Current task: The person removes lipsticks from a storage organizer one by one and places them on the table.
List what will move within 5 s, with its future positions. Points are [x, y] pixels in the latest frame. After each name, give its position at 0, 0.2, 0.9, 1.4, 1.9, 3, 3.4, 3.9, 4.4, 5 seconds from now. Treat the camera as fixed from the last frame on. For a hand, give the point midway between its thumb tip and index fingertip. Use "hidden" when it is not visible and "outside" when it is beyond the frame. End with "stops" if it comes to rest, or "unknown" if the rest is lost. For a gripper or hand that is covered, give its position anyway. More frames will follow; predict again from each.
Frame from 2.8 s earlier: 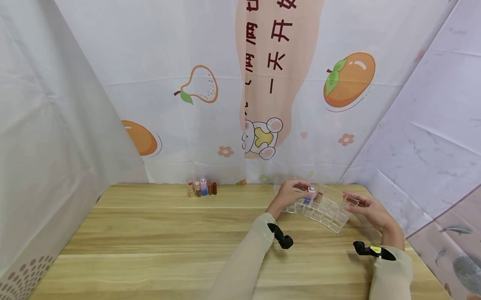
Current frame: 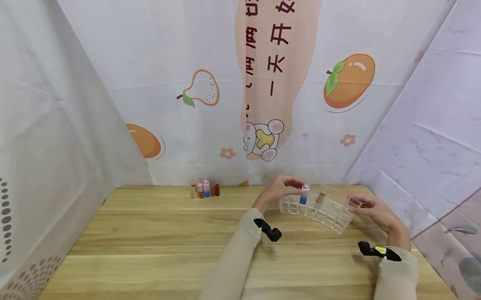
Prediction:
pink and blue gradient lipstick: [304, 195] [299, 193] [274, 188] [253, 183] [233, 181] [204, 176] [196, 175] [186, 178] [180, 183] [182, 187]
left hand: [304, 189] [299, 188] [273, 182] [252, 179] [232, 176] [199, 171] [191, 171] [180, 173] [172, 179] [177, 182]

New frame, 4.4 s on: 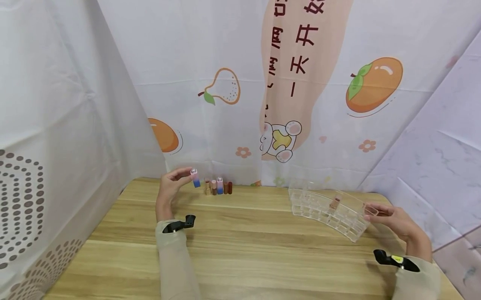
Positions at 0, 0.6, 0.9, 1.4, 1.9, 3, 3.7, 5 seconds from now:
left hand: [188, 174] [192, 178] [193, 179] [194, 180] stops

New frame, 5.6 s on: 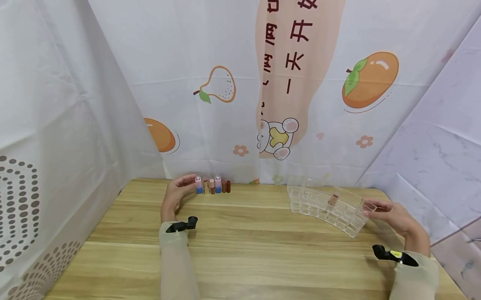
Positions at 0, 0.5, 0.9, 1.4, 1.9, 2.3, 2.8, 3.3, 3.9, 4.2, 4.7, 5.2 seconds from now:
left hand: [193, 181] [192, 179] [189, 177] [189, 172] [191, 163] [210, 156] [250, 156] [293, 163] [319, 179] [326, 186] [332, 193] [335, 195]

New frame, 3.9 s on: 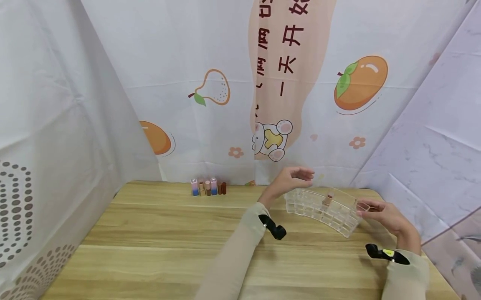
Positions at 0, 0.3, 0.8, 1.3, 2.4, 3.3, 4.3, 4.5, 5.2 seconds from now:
left hand: [313, 180] [320, 186] [326, 193] [329, 195] stops

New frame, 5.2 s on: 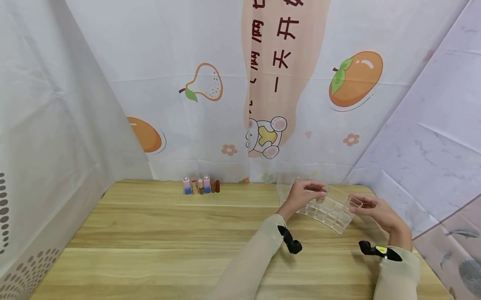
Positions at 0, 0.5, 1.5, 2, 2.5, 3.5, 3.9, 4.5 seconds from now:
slim tan lipstick: [322, 196] [322, 194] [313, 189] [302, 188] [287, 185] [245, 177] [234, 177] [214, 174]
left hand: [326, 192] [325, 191] [317, 185] [306, 182] [289, 178] [245, 173] [232, 171] [212, 167]

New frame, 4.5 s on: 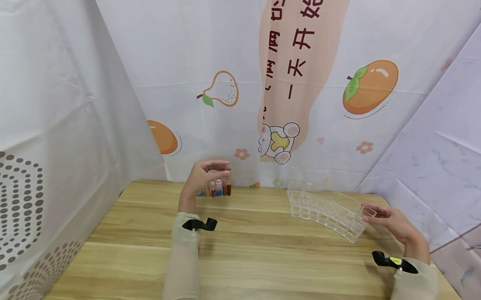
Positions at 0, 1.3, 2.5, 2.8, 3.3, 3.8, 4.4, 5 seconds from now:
slim tan lipstick: [228, 177] [194, 177] [189, 184] [191, 185] [192, 187] stops
left hand: [226, 170] [190, 171] [184, 178] [185, 179] [187, 181] stops

